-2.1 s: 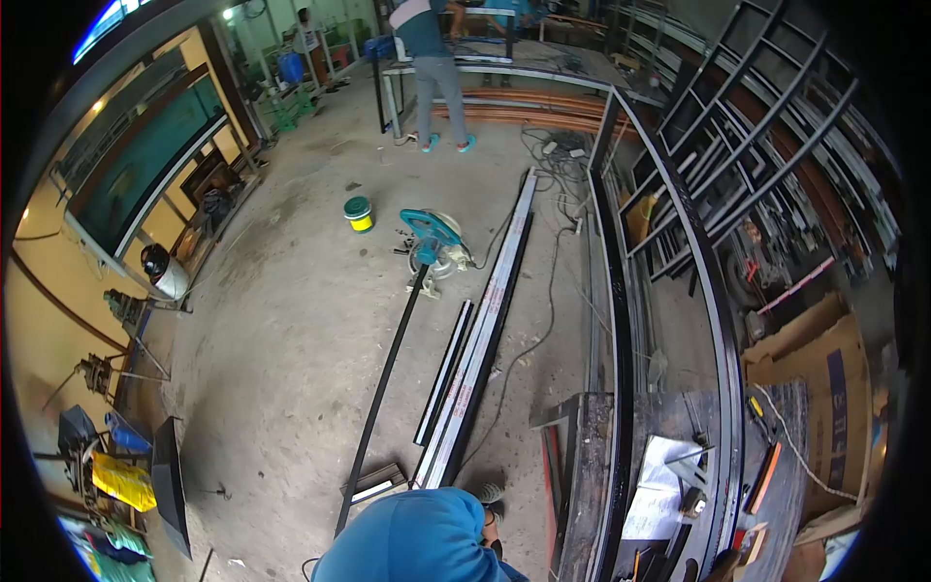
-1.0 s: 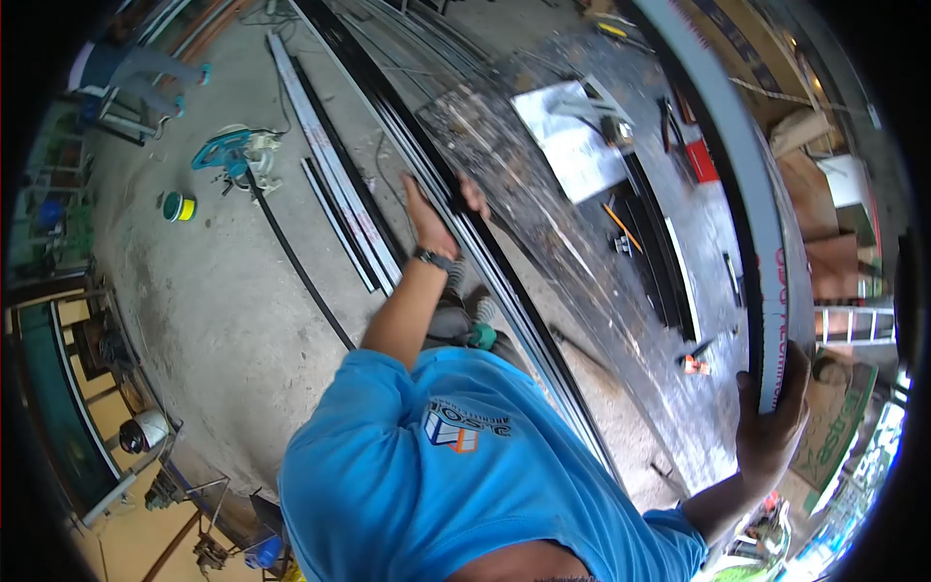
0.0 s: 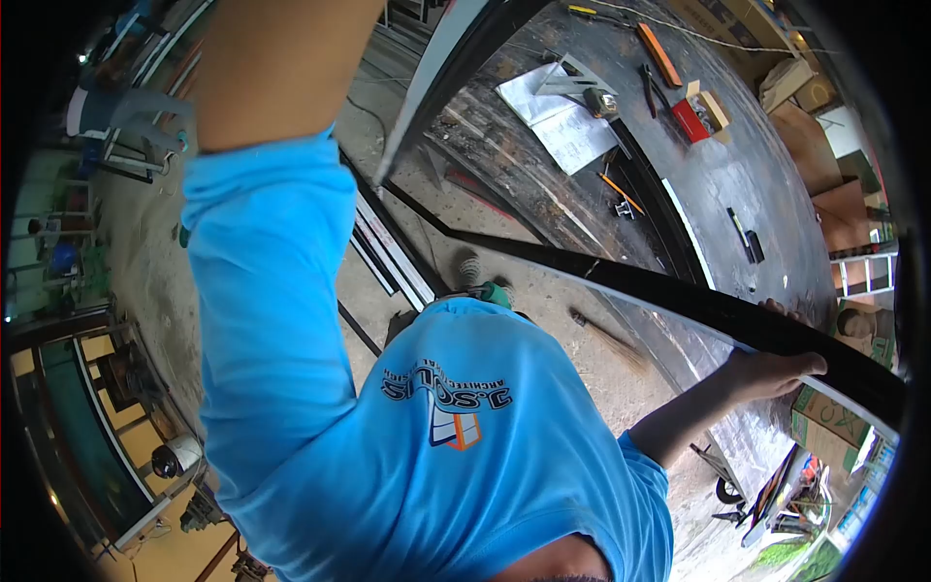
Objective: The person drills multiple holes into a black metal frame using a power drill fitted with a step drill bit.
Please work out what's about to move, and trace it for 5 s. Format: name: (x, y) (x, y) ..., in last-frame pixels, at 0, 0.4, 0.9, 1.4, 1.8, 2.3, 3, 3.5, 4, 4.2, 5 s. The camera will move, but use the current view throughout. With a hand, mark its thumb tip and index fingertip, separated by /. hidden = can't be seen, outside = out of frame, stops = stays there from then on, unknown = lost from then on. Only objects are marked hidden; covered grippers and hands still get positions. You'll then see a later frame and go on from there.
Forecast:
black rectangular metal frame: (684, 303) (676, 308) (767, 287) (757, 263) (696, 212) (591, 115) (603, 100) (585, 102) (602, 102) (613, 106) (637, 115)
green power drill with step bit: (490, 295) (490, 295) (490, 295) (490, 295) (497, 305) (506, 316) (476, 123) (468, 91) (470, 88) (480, 78) (478, 82)
left hand: (691, 21)/outside (745, 149)/(776, 87) (759, 248)/(799, 255) (730, 226)/(765, 239) (689, 309)/(721, 306) (490, 323)/(488, 309) (459, 136)/(457, 108) (470, 99)/(478, 73) (481, 98)/(491, 78) (507, 95)/(503, 88) (514, 100)/(493, 95)
right hand: (821, 371)/(794, 311) (745, 376)/(732, 338) (667, 311)/(655, 306) (742, 365)/(749, 377) (736, 301)/(764, 267) (758, 298)/(757, 273) (684, 210)/(706, 162) (655, 187)/(669, 144) (654, 182)/(673, 135) (656, 178)/(675, 137) (660, 174)/(683, 139)

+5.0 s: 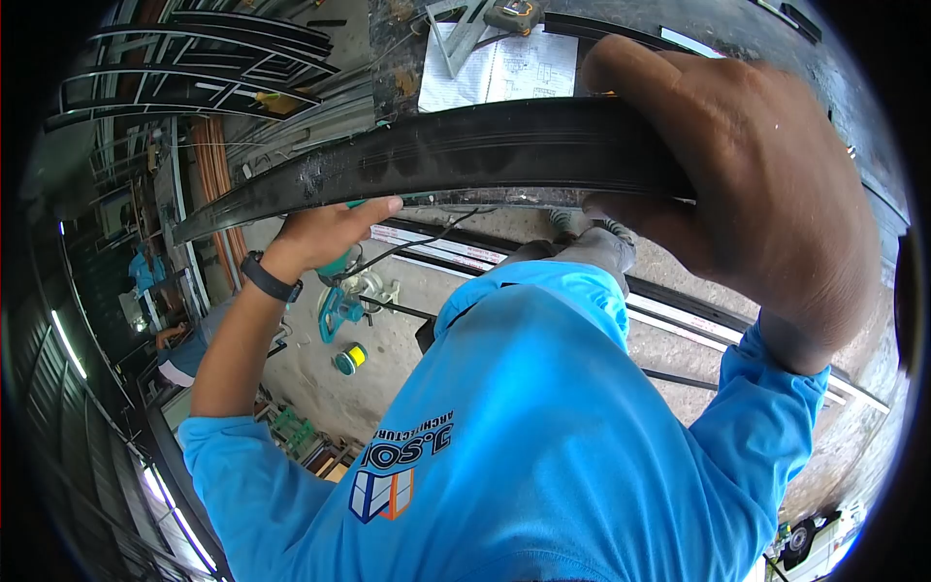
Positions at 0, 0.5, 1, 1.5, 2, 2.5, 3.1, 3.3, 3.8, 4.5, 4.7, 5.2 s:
black rectangular metal frame: (487, 144) (497, 149) (501, 150) (507, 125) (515, 135) (507, 174) (511, 168) (505, 161) (507, 166) outside stops
green power drill with step bit: (364, 204) (391, 201) (398, 204) (408, 190) (408, 195) (411, 127) (385, 212) (411, 199) (405, 216) (84, 450) (82, 442) (77, 438)
left hand: (399, 202)/(388, 200) (408, 215)/(396, 200) (410, 211)/(396, 193) (404, 216)/(391, 186) (413, 216)/(397, 195) (422, 210)/(402, 207) (429, 213)/(411, 210) (431, 211)/(411, 205) (397, 262)/(386, 201) unknown
right hand: (629, 182)/(606, 95) (635, 184)/(619, 110) (634, 188)/(626, 115) (635, 174)/(626, 99) (632, 181)/(626, 109) (631, 196)/(624, 129) (632, 206)/(629, 135) (626, 210)/(620, 131) (620, 229)/(615, 122) unknown

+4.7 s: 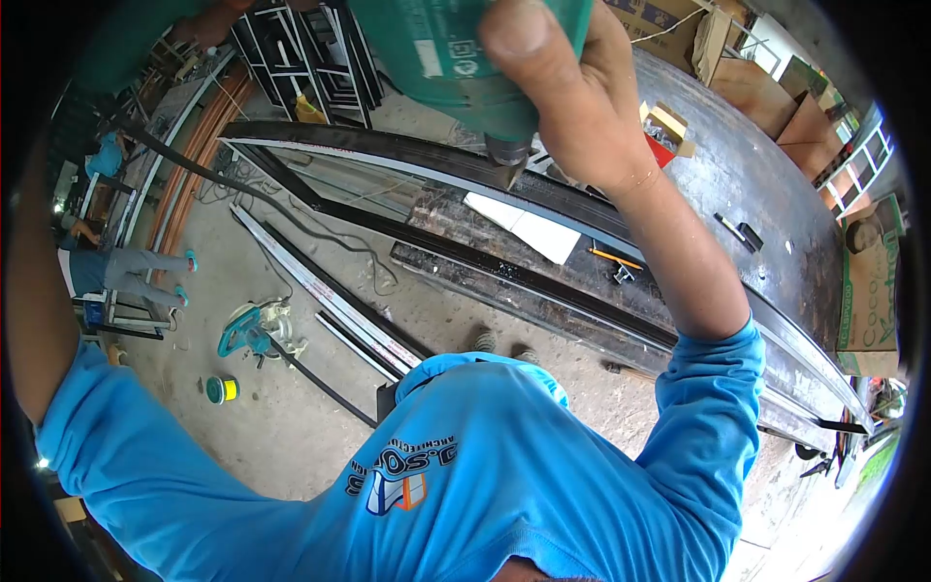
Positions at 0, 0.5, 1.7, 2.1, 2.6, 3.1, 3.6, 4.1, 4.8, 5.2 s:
black rectangular metal frame: (545, 196) (545, 196) (545, 196) (545, 196) (545, 196) (545, 196) (545, 196) (545, 196) (545, 196) (782, 345)
green power drill with step bit: (451, 61) (468, 55) (486, 63) (491, 68) (528, 65) (529, 74) (524, 80) (521, 66) (578, 386) (692, 381)
left hand: (368, 104)/outside (447, 80)/outside (382, 115)/outside (383, 138)/outside (375, 159)/outside (398, 161)/outside (390, 157)/outside (374, 180)/outside (541, 431)/(557, 349) (677, 406)/(689, 358)
right hand: (467, 6)/outside outside (635, 27)/outside (592, 50)/(510, 3) (648, 30)/outside (686, 26)/(533, 3) (666, 39)/(521, 3) (647, 11)/outside (782, 393)/(821, 341) (795, 374)/(815, 359)

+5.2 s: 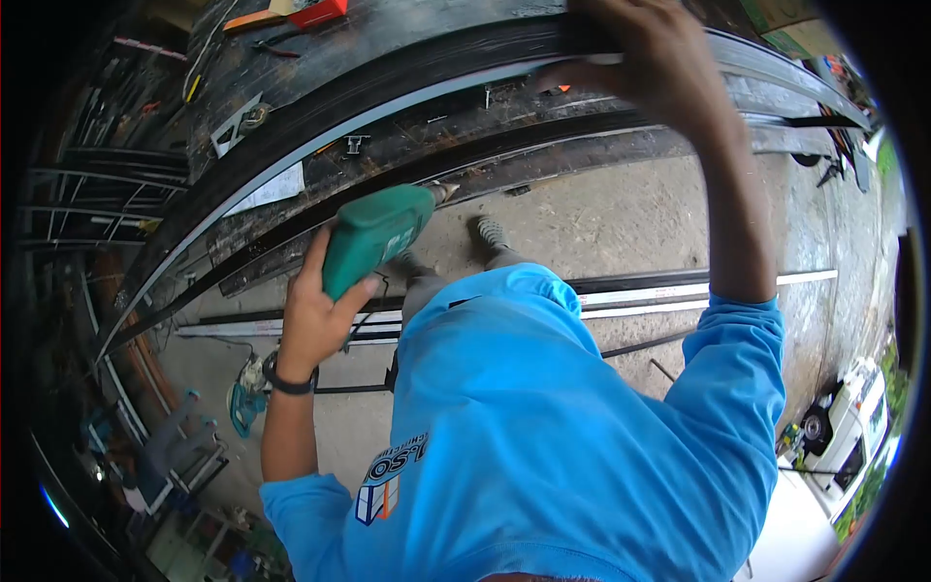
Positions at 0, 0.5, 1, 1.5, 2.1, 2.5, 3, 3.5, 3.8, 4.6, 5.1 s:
black rectangular metal frame: (422, 73) (347, 113) stops
green power drill with step bit: (374, 233) (329, 205) (315, 209) (325, 196) (322, 191) (324, 194) (332, 190) (332, 191) (336, 189) stops
left hand: (369, 280)/(338, 219) (340, 242)/(304, 188) (322, 239)/(291, 197) (327, 222)/(306, 185) (325, 208)/(313, 196) (323, 205)/(314, 192) (329, 199)/(316, 198) (334, 202)/(318, 190) (333, 201)/(316, 185) (342, 205)/(322, 181) (339, 198)/(324, 184)
right hand: (548, 75)/(575, 16) (440, 93)/outside (422, 173)/(375, 101) (345, 179)/(339, 159) (300, 166)/(292, 149) (286, 160)/(293, 149) (291, 146)/(295, 151) (314, 149)/(309, 153) (315, 148)/(312, 152) (311, 159)/(305, 162) (311, 158)/(304, 150)

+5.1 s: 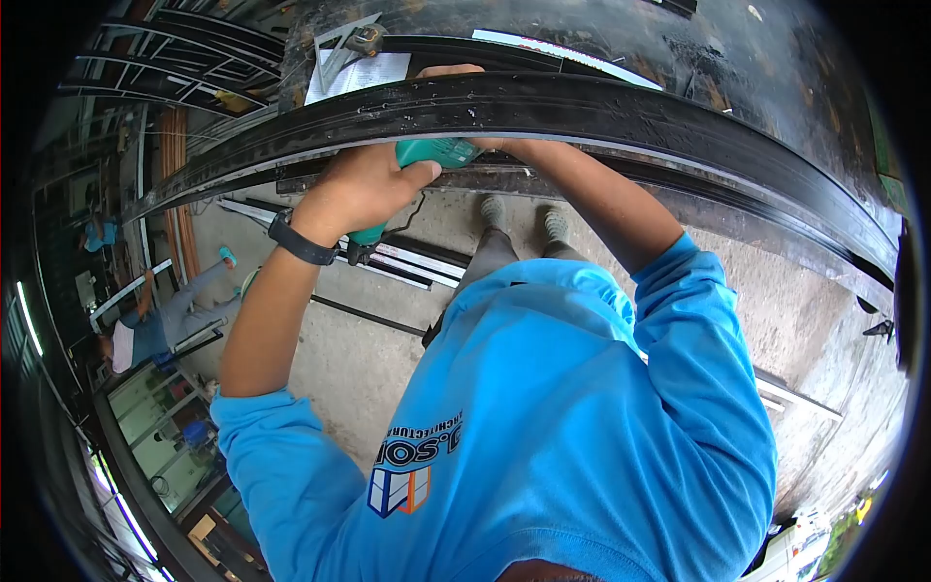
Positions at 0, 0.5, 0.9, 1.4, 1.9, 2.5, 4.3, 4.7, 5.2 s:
green power drill with step bit: (433, 151) (442, 152) (445, 152) (445, 152) (439, 155) (136, 480) (34, 253) (47, 241) (50, 269)
left hand: (433, 170)/(421, 146) (443, 173)/(426, 141) (443, 171)/(430, 145) (445, 170)/(432, 132) (440, 178)/(426, 126) (171, 548)/(51, 422) unknown
right hand: (417, 114)/(411, 101) (437, 113)/(425, 108) (438, 111)/(428, 109) (438, 113)/(436, 113) (429, 117)/(423, 115) (239, 547)/(132, 416) unknown

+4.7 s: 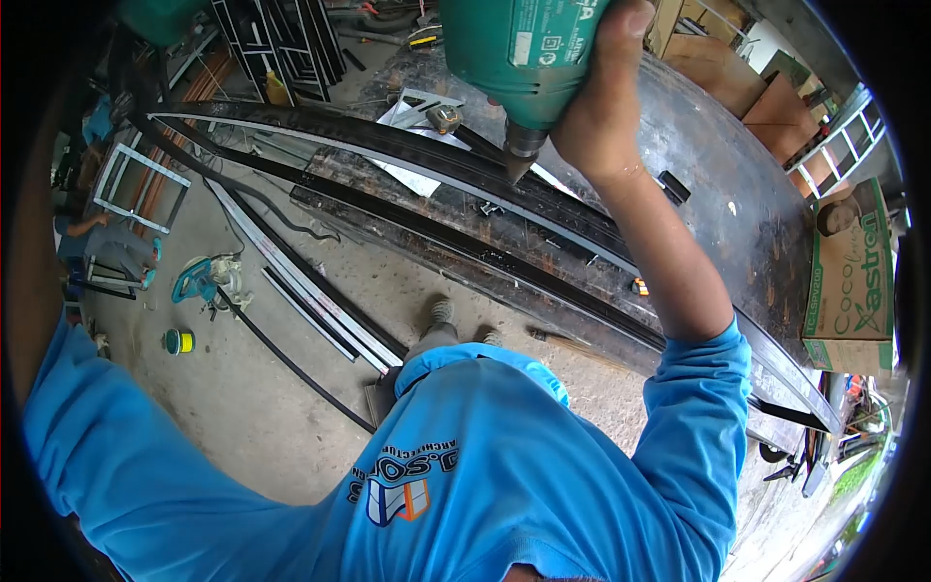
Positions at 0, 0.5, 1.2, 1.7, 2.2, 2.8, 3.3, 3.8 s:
black rectangular metal frame: (487, 178) (487, 178) (487, 178) (487, 178) (487, 178) (487, 178) (487, 178) (474, 133)
green power drill with step bit: (521, 55) (515, 66) (567, 59) (561, 72) (558, 80) (565, 51) (407, 327) (421, 300)
left hand: (455, 52)/outside (407, 86)/outside (384, 116)/outside (380, 124)/outside (351, 138)/outside (188, 210)/outside (395, 365)/(399, 302) (401, 330)/(409, 278)
right hand: outside outside (731, 3)/outside (714, 7)/outside (713, 22)/outside unknown

